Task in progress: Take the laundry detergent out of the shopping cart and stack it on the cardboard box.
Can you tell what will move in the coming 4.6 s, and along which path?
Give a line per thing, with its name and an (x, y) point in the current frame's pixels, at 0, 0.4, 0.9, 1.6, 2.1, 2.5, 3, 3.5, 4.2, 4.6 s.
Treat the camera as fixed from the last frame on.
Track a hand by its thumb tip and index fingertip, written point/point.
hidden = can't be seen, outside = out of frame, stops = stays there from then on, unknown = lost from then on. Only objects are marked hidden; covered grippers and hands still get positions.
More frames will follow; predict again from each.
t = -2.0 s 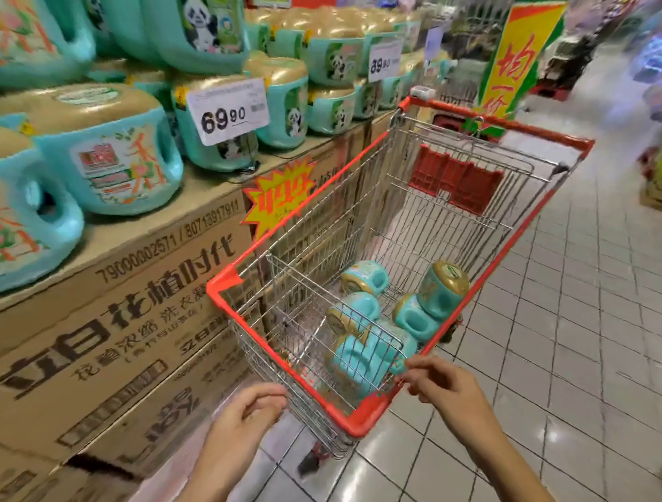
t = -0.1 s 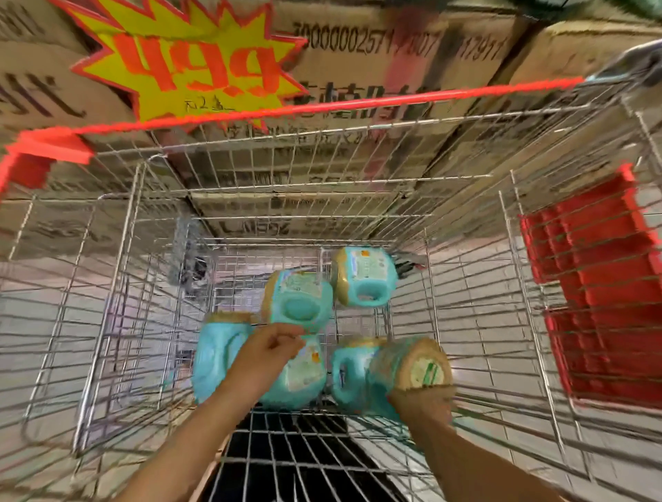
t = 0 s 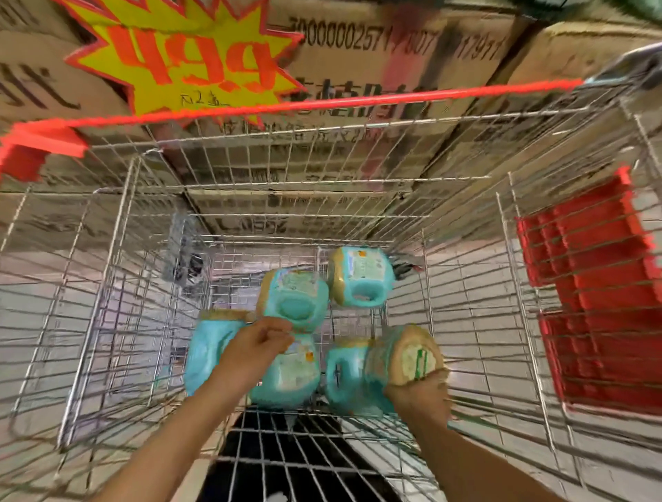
teal detergent tub with gold lid: (403, 364) (390, 314) (376, 301) (379, 308) (354, 302) (247, 319) outside hidden hidden hidden
left hand: (287, 334)/(293, 327) (280, 338)/(290, 328) (266, 321)/(274, 311) (276, 332)/(282, 324) (297, 305)/(297, 272) (177, 313)/(195, 275) outside unknown
right hand: (379, 384)/(442, 372) (383, 358)/(404, 358) (334, 321)/(346, 307) (376, 297)/(377, 301) (435, 265)/(440, 297) (303, 294)/(341, 232) outside unknown

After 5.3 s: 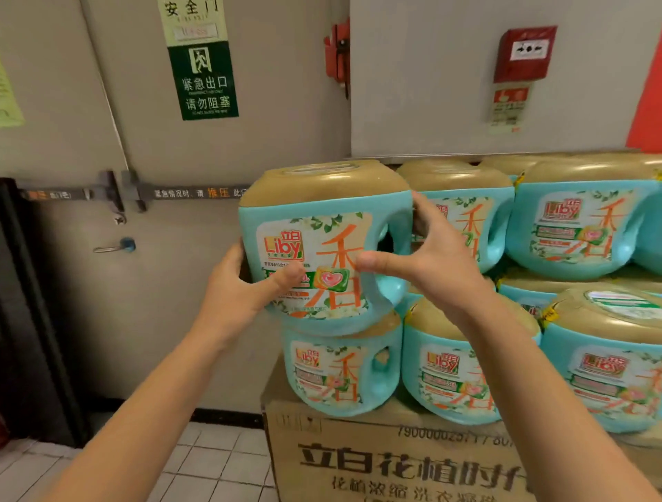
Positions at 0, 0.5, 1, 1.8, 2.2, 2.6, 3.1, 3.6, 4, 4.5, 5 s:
teal detergent tub with gold lid: (326, 246) (326, 228) (329, 225) (339, 225) (338, 224) stops
left hand: (304, 273)/(283, 244) (326, 256)/(285, 200) (331, 241)/(296, 205) (337, 238)/(292, 203) (344, 239)/(294, 203) (341, 231)/(287, 203) (330, 356)/(338, 350) outside unknown
right hand: (356, 262)/(378, 200) (339, 244)/(367, 203) (428, 231)/(495, 194) (444, 238)/(473, 217) (442, 237)/(478, 213) (448, 233)/(499, 211) (619, 486)/(609, 479) unknown

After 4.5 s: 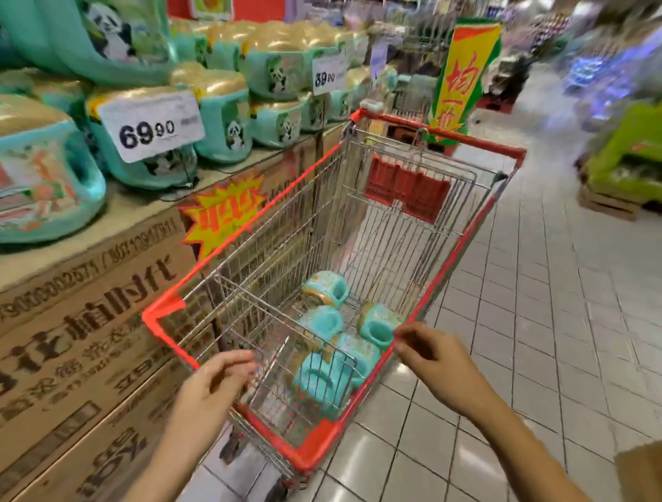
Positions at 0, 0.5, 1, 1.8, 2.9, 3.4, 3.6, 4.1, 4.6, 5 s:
teal detergent tub with gold lid: (325, 289) (325, 289) (325, 289) (326, 287) (342, 235) (343, 242) (335, 246) (259, 268) (123, 181) outside
left hand: (246, 365)/(259, 353) (324, 253)/(326, 249) (316, 271)/(319, 268) (321, 313)/(318, 313) (324, 222)/(324, 233) (333, 227)/(324, 240) (335, 228)/(316, 242) (304, 245)/(243, 257) (171, 142)/(63, 126) outside
right hand: (395, 339)/(388, 332) (384, 244)/(382, 245) (358, 272)/(354, 272) (336, 301)/(332, 298) (346, 203)/(345, 217) (347, 200)/(339, 221) (343, 194)/(335, 213) (298, 191)/(280, 216) (218, 153)/(149, 102) outside

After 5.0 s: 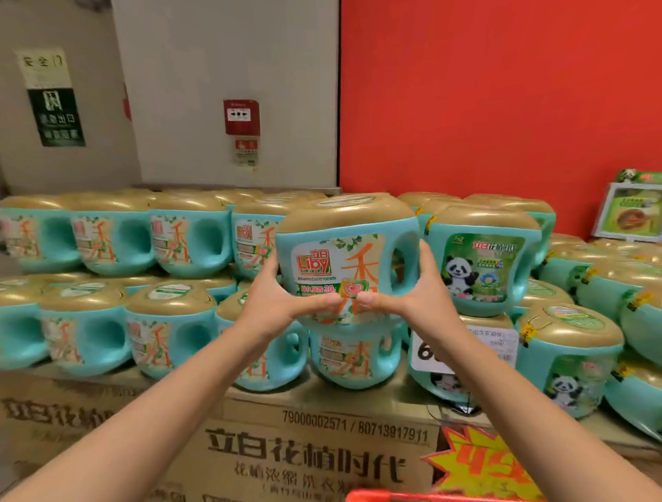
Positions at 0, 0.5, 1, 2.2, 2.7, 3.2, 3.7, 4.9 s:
teal detergent tub with gold lid: (348, 259) (351, 252) (361, 257) (357, 256) (350, 263) stops
left hand: (343, 301)/(310, 247) (340, 281)/(312, 232) (342, 274)/(320, 233) (329, 282)/(305, 254) (427, 477)/(438, 462) outside outside outside
right hand: (352, 296)/(393, 232) (347, 278)/(395, 232) (357, 276)/(397, 238) (397, 293)/(408, 281) outside/(553, 498) outside outside outside

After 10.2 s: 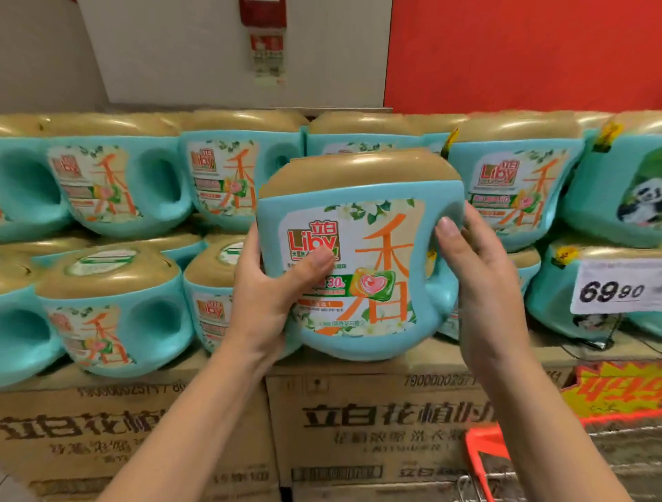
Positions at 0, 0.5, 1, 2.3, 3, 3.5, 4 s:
teal detergent tub with gold lid: (359, 254) (363, 179) (381, 181) (384, 188) hidden hidden hidden
left hand: (339, 256)/(307, 217) (353, 186)/(332, 153) (361, 192)/(322, 161) (373, 312)/(371, 297) outside outside outside
right hand: (436, 223)/(431, 196) (399, 216)/(418, 185) (408, 221)/(435, 195) (507, 345)/(507, 334) unknown

